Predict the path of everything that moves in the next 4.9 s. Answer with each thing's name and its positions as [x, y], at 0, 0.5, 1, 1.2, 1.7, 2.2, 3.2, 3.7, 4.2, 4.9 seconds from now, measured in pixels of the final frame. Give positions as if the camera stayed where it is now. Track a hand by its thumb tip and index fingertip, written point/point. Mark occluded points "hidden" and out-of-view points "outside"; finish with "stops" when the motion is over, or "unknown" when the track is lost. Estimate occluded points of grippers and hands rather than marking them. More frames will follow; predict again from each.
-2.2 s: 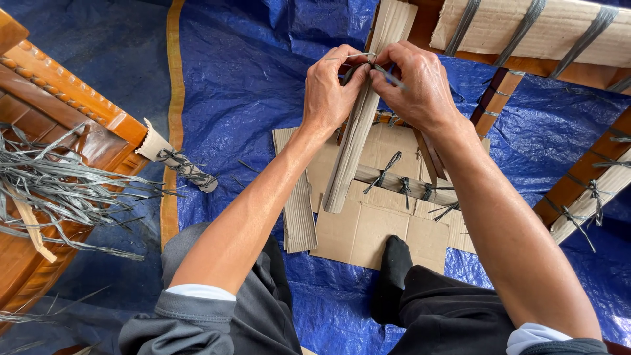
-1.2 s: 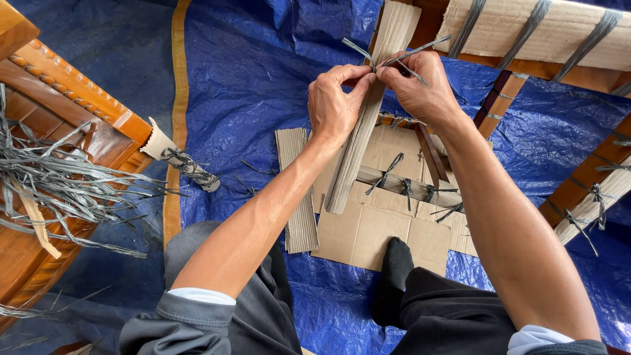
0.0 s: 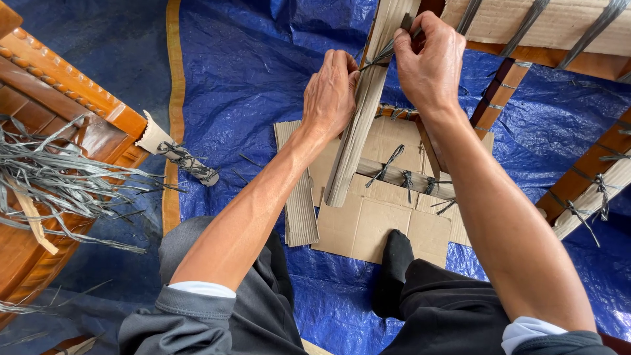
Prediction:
gray plastic string: hidden hidden hidden [270, 175] [314, 69] [380, 110] [390, 99] [384, 99] [379, 105] [348, 93]
left hand: [354, 71]/[348, 67] [333, 98]/[332, 85] [296, 190]/[293, 184] [298, 188]/[295, 184] [324, 55]/[330, 47] [377, 125]/[374, 119] [334, 87]/[337, 89] [354, 97]/[355, 95] [333, 82]/[329, 87] [336, 96]/[331, 101]

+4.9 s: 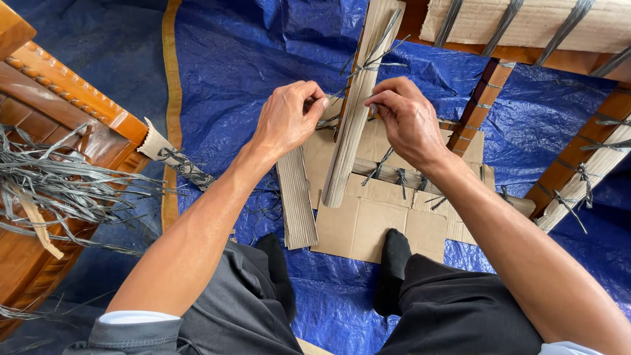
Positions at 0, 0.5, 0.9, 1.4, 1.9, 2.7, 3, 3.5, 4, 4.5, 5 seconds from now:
gray plastic string: [337, 97] [358, 97] [369, 99] [363, 105] [370, 100] [362, 89] [358, 91] [368, 86] [359, 90] [363, 91] [356, 96]
left hand: [326, 99]/[321, 104] [359, 116]/[352, 116] [371, 77]/[359, 87] [357, 99]/[356, 99] [373, 88]/[374, 100] [327, 69]/[333, 76] [330, 63]/[336, 77] [365, 74]/[362, 75] [349, 74]/[340, 75] [368, 69]/[363, 69] [359, 97]/[359, 88]
right hand: [377, 104]/[370, 102] [359, 97]/[359, 90] [359, 109]/[355, 103] [373, 111]/[367, 102] [376, 107]/[380, 99] [389, 110]/[397, 115] [391, 100]/[397, 107] [378, 78]/[384, 78] [368, 87]/[370, 88] [363, 97]/[365, 92] [362, 99]/[366, 95]

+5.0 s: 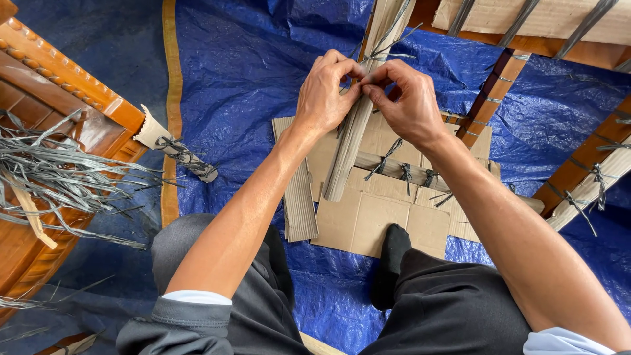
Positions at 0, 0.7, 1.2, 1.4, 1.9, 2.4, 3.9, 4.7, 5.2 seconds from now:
gray plastic string: [361, 85] [369, 84] [365, 81] [366, 82] [367, 82] [382, 70] stops
gray plastic string: hidden hidden hidden hidden hidden hidden [260, 182] [297, 94] [382, 119]
left hand: [363, 86]/[362, 77] [364, 71]/[368, 77] [344, 69]/[345, 76] [336, 67]/[336, 74] [326, 62]/[329, 67] [268, 163]/[269, 162] [292, 175]/[276, 171] [298, 99]/[296, 100] [391, 97]/[389, 98]
right hand: [366, 88]/[370, 83] [368, 88]/[378, 81] [378, 97]/[389, 99] [387, 97]/[396, 100] [392, 103]/[403, 95] [396, 175]/[392, 146] [365, 171]/[368, 153] [409, 137]/[409, 136] [387, 134]/[378, 140]

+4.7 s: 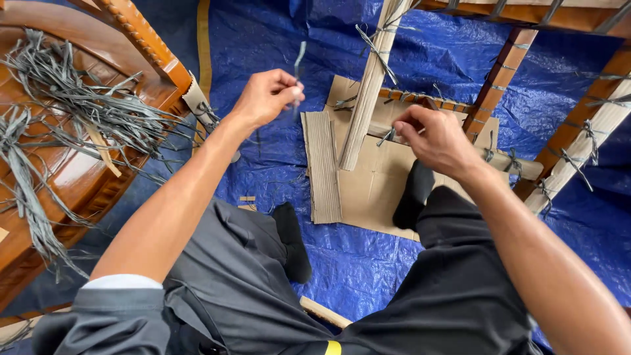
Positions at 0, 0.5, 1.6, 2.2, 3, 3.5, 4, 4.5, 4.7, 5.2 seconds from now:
gray plastic string: [298, 84] [373, 105] [366, 104] [368, 101] [366, 99] [398, 111] [374, 114] [384, 110] [384, 111] [399, 119]
left hand: [299, 88]/[297, 89] [382, 85]/[381, 86] [375, 115]/[380, 93] [376, 105]/[381, 85] [361, 96]/[370, 92] [365, 88]/[354, 91] [379, 120]/[374, 112] [382, 109]/[372, 110] [384, 109]/[370, 113] [399, 120]/[390, 120]
right hand: [398, 124]/[399, 126] [377, 118]/[369, 125] [396, 107]/[389, 98] [392, 102]/[383, 98] [398, 102]/[392, 102] [410, 124]/[413, 132] [379, 118]/[383, 116] [390, 117]/[387, 109] [389, 112]/[391, 110] [389, 123]/[390, 114]

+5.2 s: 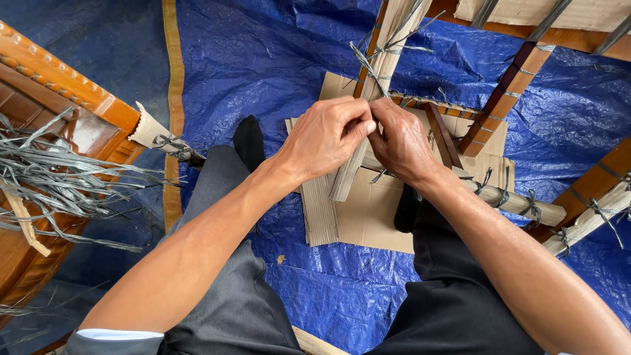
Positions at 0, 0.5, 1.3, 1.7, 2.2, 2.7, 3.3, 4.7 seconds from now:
gray plastic string: [375, 122] [355, 125] [356, 108] [358, 106] [368, 107] [361, 108] stops
left hand: [372, 126]/[363, 125] [352, 109]/[352, 112] [344, 96]/[347, 103] [320, 68]/[325, 73] [366, 111]/[371, 95] [362, 107]/[354, 108] [355, 106]/[351, 107] [361, 115]/[353, 110]
right hand: [366, 125]/[365, 115] [363, 124]/[361, 117] [366, 122]/[375, 118] [383, 122]/[389, 126] [379, 107]/[382, 105] [364, 114]/[367, 106] [369, 109]/[374, 111] [365, 110]/[370, 102]

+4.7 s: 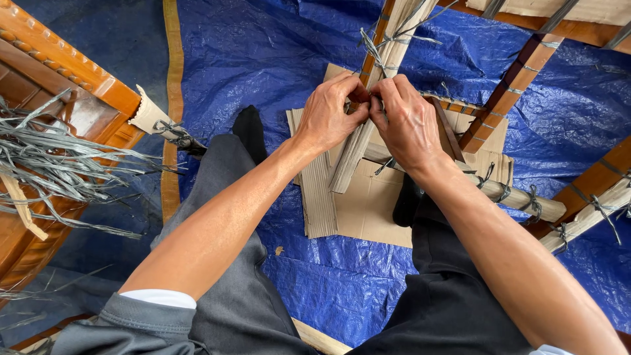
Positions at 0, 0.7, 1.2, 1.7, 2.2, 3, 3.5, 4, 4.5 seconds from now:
gray plastic string: [373, 103] [363, 98] [358, 101] [363, 104] [352, 88] stops
gray plastic string: hidden hidden hidden hidden hidden [301, 171] [367, 121] [377, 86] [362, 113]
left hand: [368, 106]/[360, 101] [363, 102]/[367, 93] [361, 104]/[357, 99] [348, 101]/[348, 98] [267, 159]/[271, 148] [296, 179]/[300, 175] [356, 108]/[362, 105] [298, 85]/[301, 82] [328, 112]/[343, 85]
right hand: [372, 102]/[378, 93] [374, 105]/[381, 98] [371, 110]/[378, 103] [389, 114]/[396, 106] [399, 100]/[404, 88] [412, 106]/[419, 105] [358, 143]/[341, 130] [461, 74]/[445, 81] [370, 119]/[363, 112]

